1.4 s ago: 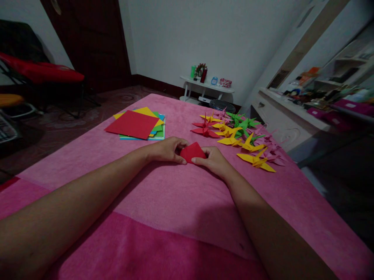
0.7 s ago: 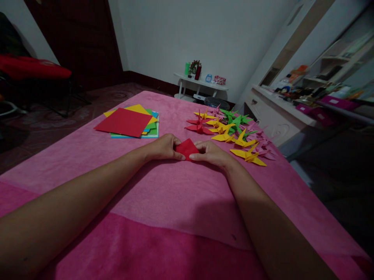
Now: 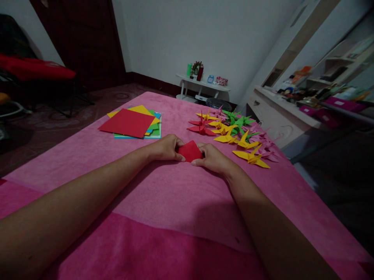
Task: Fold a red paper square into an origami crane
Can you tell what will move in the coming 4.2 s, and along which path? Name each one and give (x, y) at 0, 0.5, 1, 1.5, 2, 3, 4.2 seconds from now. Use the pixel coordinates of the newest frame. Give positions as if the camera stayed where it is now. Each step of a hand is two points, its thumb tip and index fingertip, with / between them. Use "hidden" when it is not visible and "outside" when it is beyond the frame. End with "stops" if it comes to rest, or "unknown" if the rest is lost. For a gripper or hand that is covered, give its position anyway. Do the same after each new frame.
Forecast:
folded red origami paper: (190, 152) (191, 152) (189, 151) (190, 152) (191, 152) (190, 152) (191, 138)
left hand: (185, 161)/(181, 159) (190, 154)/(179, 156) (185, 161)/(182, 159) (184, 162)/(183, 160) (184, 163)/(181, 162) (178, 160)/(177, 159) (183, 146)/(185, 145)
right hand: (192, 163)/(195, 161) (193, 163)/(196, 161) (191, 156)/(196, 161) (190, 163)/(191, 160) (194, 164)/(196, 162) (195, 165)/(201, 164) (197, 149)/(194, 148)

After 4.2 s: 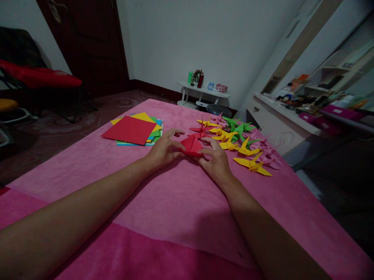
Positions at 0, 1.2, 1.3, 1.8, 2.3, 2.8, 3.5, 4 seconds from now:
folded red origami paper: (192, 145) (187, 152) (187, 152) (188, 156) (188, 159) (188, 159) (190, 158) (194, 155)

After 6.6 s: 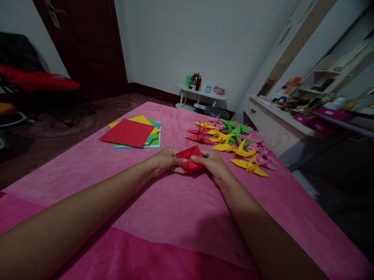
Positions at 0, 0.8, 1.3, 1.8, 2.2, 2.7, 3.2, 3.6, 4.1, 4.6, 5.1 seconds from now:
folded red origami paper: (191, 159) (192, 164) (193, 168) (191, 161) (191, 161) (191, 163) (188, 166) (189, 166) (188, 170) (188, 172) (191, 169)
left hand: (192, 163)/(190, 163) (189, 169)/(189, 166) (195, 166)/(191, 169) (193, 153)/(191, 163) (192, 152)/(192, 159) (193, 157)/(191, 161) (193, 152)/(190, 161) (192, 153)/(189, 161) (190, 157)/(188, 160) unknown
right hand: (191, 157)/(190, 156) (193, 151)/(196, 159) (190, 156)/(194, 158) (195, 154)/(193, 155) (195, 152)/(193, 154) (197, 151)/(197, 159) (192, 154)/(191, 153) (193, 154)/(191, 154) (192, 156)/(191, 154) (193, 155)/(191, 158) (196, 152)/(196, 157)

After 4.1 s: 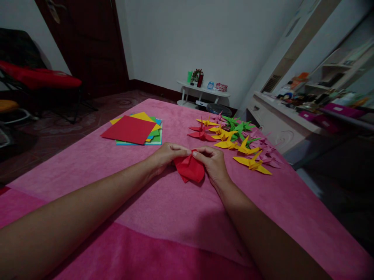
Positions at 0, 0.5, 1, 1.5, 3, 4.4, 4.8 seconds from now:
folded red origami paper: (190, 167) (189, 169) (192, 166) (194, 159) (186, 152) (194, 158) (196, 160)
right hand: (193, 153)/(193, 151) (194, 152)/(193, 155) (198, 149)/(198, 154) (202, 147)/(202, 151) (193, 162)/(191, 159) (197, 167)/(194, 166) (201, 170)/(197, 168)

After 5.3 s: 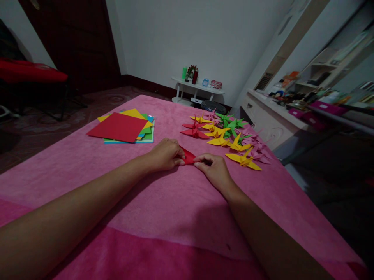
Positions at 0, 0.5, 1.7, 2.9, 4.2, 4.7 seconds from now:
right hand: (196, 164)/(194, 162) (196, 165)/(194, 165) (193, 164)/(195, 162) (196, 163)/(188, 161) (196, 164)/(188, 162) (194, 163)/(181, 160)

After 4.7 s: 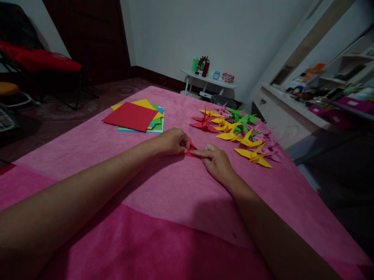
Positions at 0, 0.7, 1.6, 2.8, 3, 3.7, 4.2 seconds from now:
folded red origami paper: (191, 149) (190, 148) (191, 142) (195, 155) stops
left hand: (186, 151)/(187, 151) (181, 149)/(184, 148) (187, 149)/(181, 150) (202, 143)/(196, 149) (203, 143)/(199, 148) (203, 146)/(197, 148) (202, 141)/(198, 146)
right hand: (203, 155)/(190, 151) (203, 156)/(188, 153) (200, 162)/(188, 153) (200, 148)/(205, 141) (201, 148)/(205, 142) (207, 147)/(204, 150) (203, 147)/(203, 148)

